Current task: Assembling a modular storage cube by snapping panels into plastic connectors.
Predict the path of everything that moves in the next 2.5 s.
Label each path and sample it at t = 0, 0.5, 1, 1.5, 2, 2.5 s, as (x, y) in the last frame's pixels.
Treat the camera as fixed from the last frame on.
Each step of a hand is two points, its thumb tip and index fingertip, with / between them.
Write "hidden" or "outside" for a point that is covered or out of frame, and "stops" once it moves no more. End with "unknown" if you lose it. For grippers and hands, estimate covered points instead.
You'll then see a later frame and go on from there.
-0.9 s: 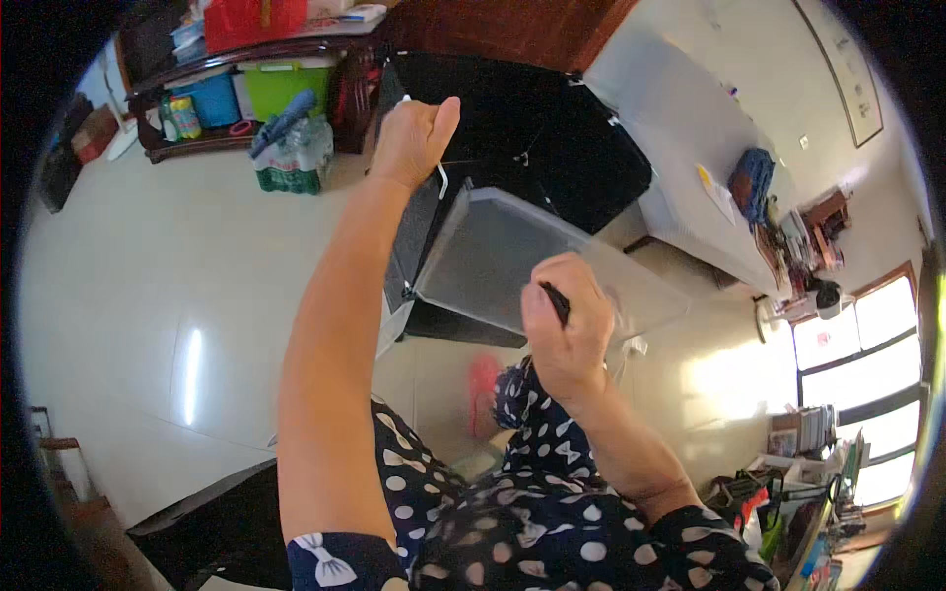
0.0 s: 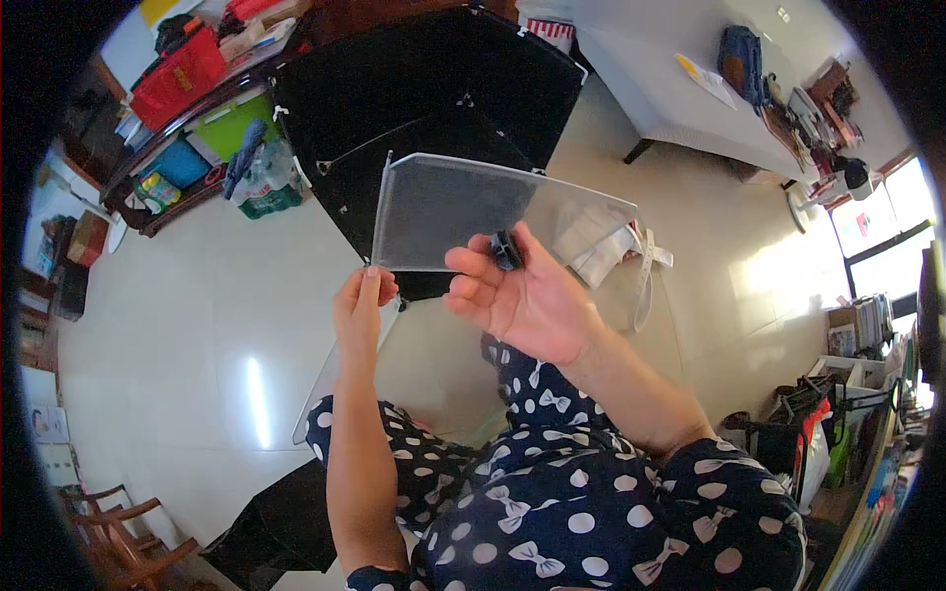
translucent plastic door panel: (495, 216) (489, 216) (478, 227) (478, 227) (478, 227) (466, 212)
round black plastic connector: (506, 250) (630, 268) (576, 314) (553, 333) (553, 333) hidden
left hand: (371, 265)/(391, 279) (391, 266)/(403, 280) (366, 304)/(372, 320) (314, 345)/(319, 361) (334, 334)/(334, 337) (368, 306)/(359, 299)
right hand: (526, 222)/(486, 238) (638, 255)/(618, 264) (584, 372)/(582, 372) (554, 346)/(560, 342) (606, 263)/(619, 252) (464, 176)/(473, 167)

